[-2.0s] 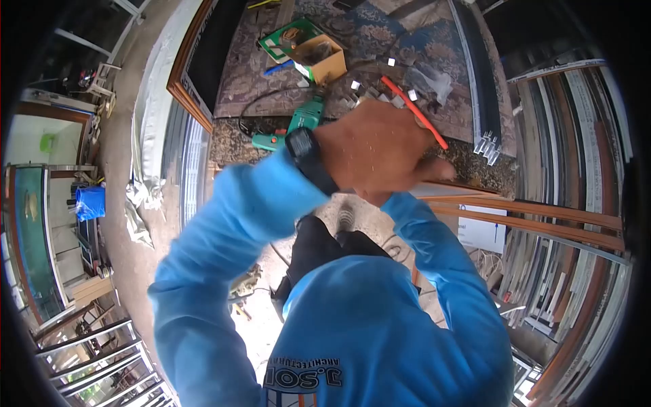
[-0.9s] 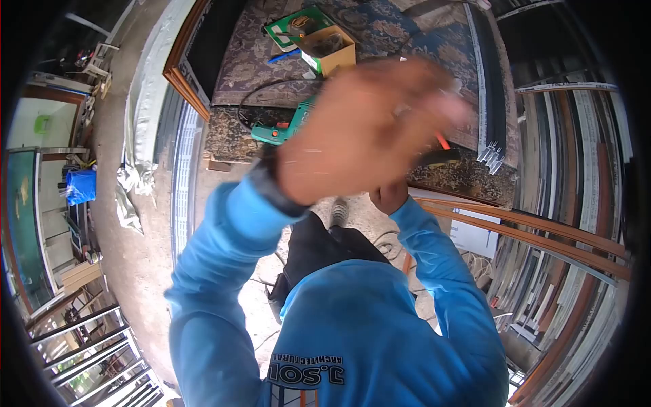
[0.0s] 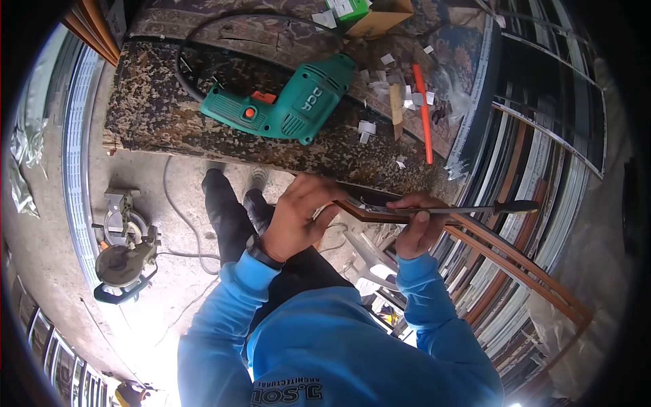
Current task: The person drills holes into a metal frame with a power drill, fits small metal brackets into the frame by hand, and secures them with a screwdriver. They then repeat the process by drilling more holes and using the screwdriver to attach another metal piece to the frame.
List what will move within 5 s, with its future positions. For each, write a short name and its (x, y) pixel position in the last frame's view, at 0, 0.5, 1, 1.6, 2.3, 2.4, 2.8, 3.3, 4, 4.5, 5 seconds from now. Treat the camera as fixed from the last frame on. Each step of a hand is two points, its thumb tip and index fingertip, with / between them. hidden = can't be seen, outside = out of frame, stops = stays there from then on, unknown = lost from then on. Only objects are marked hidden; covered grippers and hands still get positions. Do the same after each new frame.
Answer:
green power drill: (290, 105) (315, 105) (375, 180) (547, 273) (499, 258) (498, 258) (503, 253) (503, 249) (502, 251) stops
brown metal frame with dark screen: (371, 212) (312, 184) (312, 184) (304, 166) (290, 178) (292, 179) (301, 180) (322, 179) (332, 185) (350, 189) (359, 196)
metal file with black and yellow handle: (468, 209) (404, 88) stops
left hand: (335, 211)/(342, 194) (290, 143)/(326, 72) (369, 273)/(370, 151) (531, 306)/(561, 276) (501, 282)/(505, 249) (501, 282)/(504, 248) (505, 272)/(506, 242) (507, 267)/(506, 239) (502, 269)/(503, 241) stops
right hand: (422, 211)/(421, 197) (384, 122)/(379, 125) (477, 230)/(488, 230) (456, 223)/(461, 212) (447, 224)/(454, 218) (447, 223)/(455, 217) (447, 223)/(455, 217) (452, 224)/(457, 218) (445, 223)/(455, 217) stops

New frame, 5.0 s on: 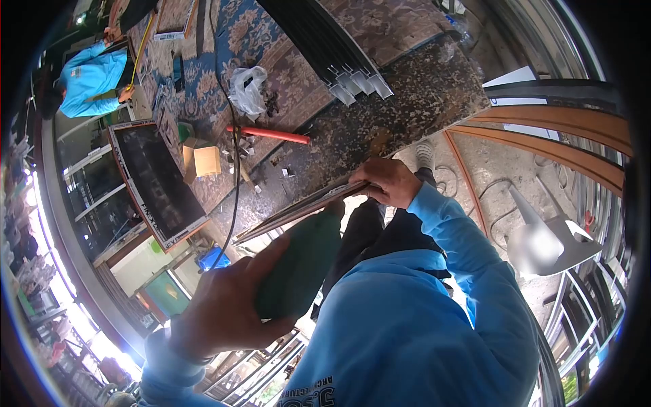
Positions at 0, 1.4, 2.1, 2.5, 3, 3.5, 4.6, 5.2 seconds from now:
green power drill: (300, 263) (177, 237) (168, 230) (196, 214) (223, 196) stops
brown metal frame with dark screen: (302, 210) (307, 206) (312, 219) (277, 220) (254, 233) stops
clear plastic bag of small parts: (247, 91) (247, 91) (247, 91) (247, 91) (247, 91) (236, 102) (238, 104) (246, 99)
wooden-handled blade tool: (243, 175) (243, 175) (243, 175) (243, 175) (243, 175) (243, 175) (243, 175) (202, 200)
small dark bracket piece: hidden hidden hidden hidden hidden hidden (227, 101) (206, 172)
left hand: (286, 314)/(283, 241) (167, 291)/(176, 261) (184, 265)/(171, 244) (211, 231)/(186, 224) (239, 210)/(216, 202) (213, 153)/(209, 142) (186, 161)/(186, 161) (216, 180)/(214, 173)
right hand: (361, 192)/(355, 181) (347, 218)/(352, 169) (344, 214)/(387, 189) (336, 203)/(356, 179) (258, 133)/(257, 127) (238, 111)/(226, 99) (224, 98)/(229, 91) (215, 182)/(215, 173)

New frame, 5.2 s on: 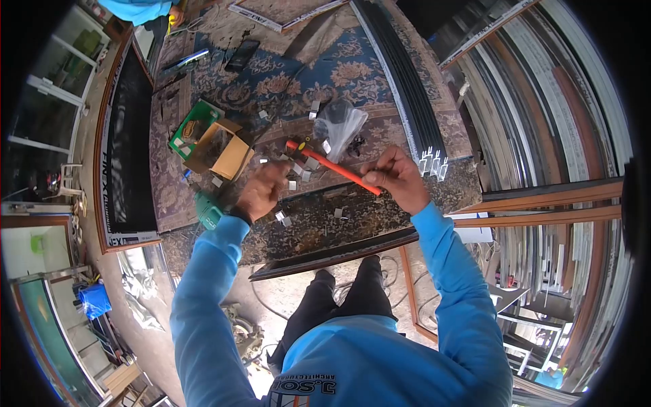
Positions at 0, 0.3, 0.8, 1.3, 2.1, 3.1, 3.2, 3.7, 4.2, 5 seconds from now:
brown metal frame with dark screen: (336, 255) (336, 255) (336, 255) (336, 255) (336, 255) (336, 255) (336, 255) (412, 241) (416, 236) (401, 238)
wooden-handled blade tool: (288, 189) (289, 183) (301, 259) (312, 272) (319, 266) (308, 221) (292, 199) (277, 202) stops
small dark bracket piece: (352, 159) (361, 199) (335, 252) (367, 265) (362, 274) (374, 258) (382, 260) (418, 253) hidden hidden
left hand: (279, 182)/(289, 172) (293, 201)/(297, 193) (329, 265)/(324, 252) (325, 301)/(302, 274) (318, 295)/(312, 274) (317, 241)/(315, 232) (305, 212)/(299, 204) (406, 252)/(411, 237) (442, 237)/(447, 229) (431, 238)/(437, 229)
right hand: (371, 174)/(380, 165) (367, 208)/(367, 191) (340, 260)/(344, 226) (373, 271)/(362, 251) (362, 281)/(355, 268) (373, 267)/(371, 251) (381, 267)/(380, 251) (425, 260)/(433, 248) (455, 240)/(469, 214) (441, 233)/(445, 220)

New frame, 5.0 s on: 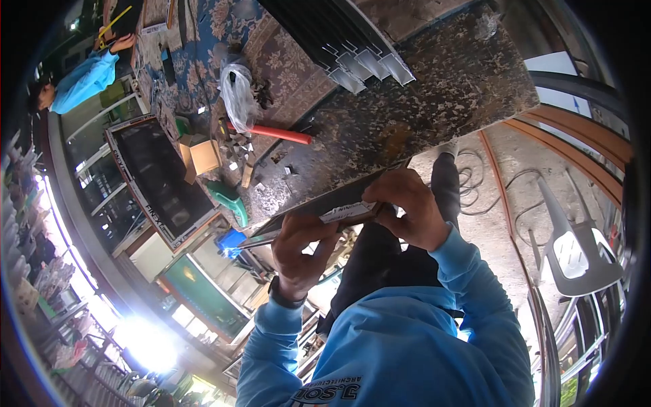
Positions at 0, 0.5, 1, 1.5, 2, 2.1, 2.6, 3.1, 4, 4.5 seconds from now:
brown metal frame with dark screen: (336, 209) (327, 212) (329, 208) (324, 218) (324, 214) (324, 214) (336, 213) (333, 210) (329, 209) (327, 209)
left hand: (334, 233)/(330, 227) (334, 231)/(334, 227) (320, 248)/(313, 239) (325, 257)/(307, 250) (327, 244)/(325, 245) (328, 244)/(330, 245) (340, 245)/(347, 246) (335, 238)/(346, 236) (336, 234)/(337, 227) (329, 241)/(325, 231)

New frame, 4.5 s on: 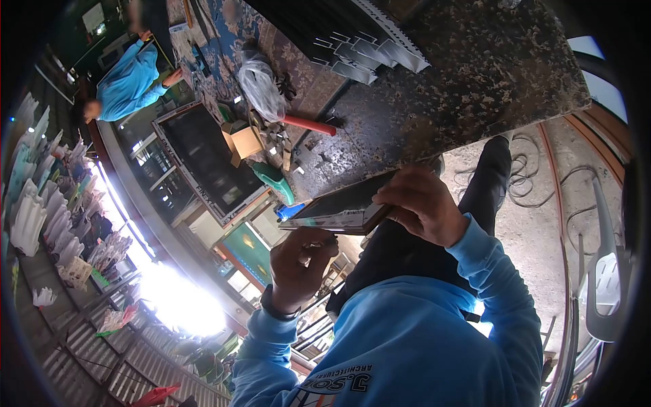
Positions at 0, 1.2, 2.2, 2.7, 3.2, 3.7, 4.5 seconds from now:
brown metal frame with dark screen: (344, 207) (347, 205) (344, 206) (349, 205) (355, 208) (337, 210) (254, 278)
metal file with black and yellow handle: hidden hidden hidden hidden hidden (233, 170) (159, 280)
left hand: (332, 245)/(328, 236) (341, 238)/(341, 234) (339, 238)/(337, 236) (345, 235)/(344, 228) (341, 238)/(340, 223) (276, 167)/(272, 156) (166, 288)/(146, 283)
right hand: (389, 214)/(378, 196) (386, 213)/(381, 197) (386, 215)/(377, 197) (386, 214)/(378, 197) (387, 212)/(378, 198) (388, 210)/(378, 195) (249, 298)/(225, 287)

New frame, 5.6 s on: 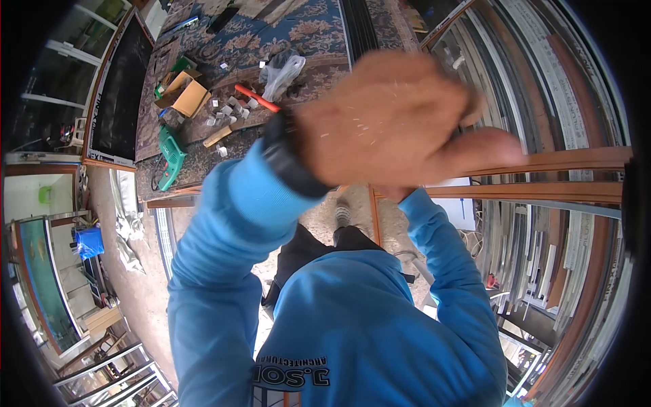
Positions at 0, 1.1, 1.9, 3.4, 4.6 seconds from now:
brown metal frame with dark screen: (188, 193) (329, 185) (270, 186) (152, 233) (219, 172)
left hand: (472, 168)/(426, 132) (459, 168)/(420, 139) (225, 85)/(228, 79) unknown
right hand: (364, 170)/(360, 154) (364, 170)/(358, 157) (345, 176)/(346, 152) (412, 208)/(411, 197) (279, 182)/(303, 159)

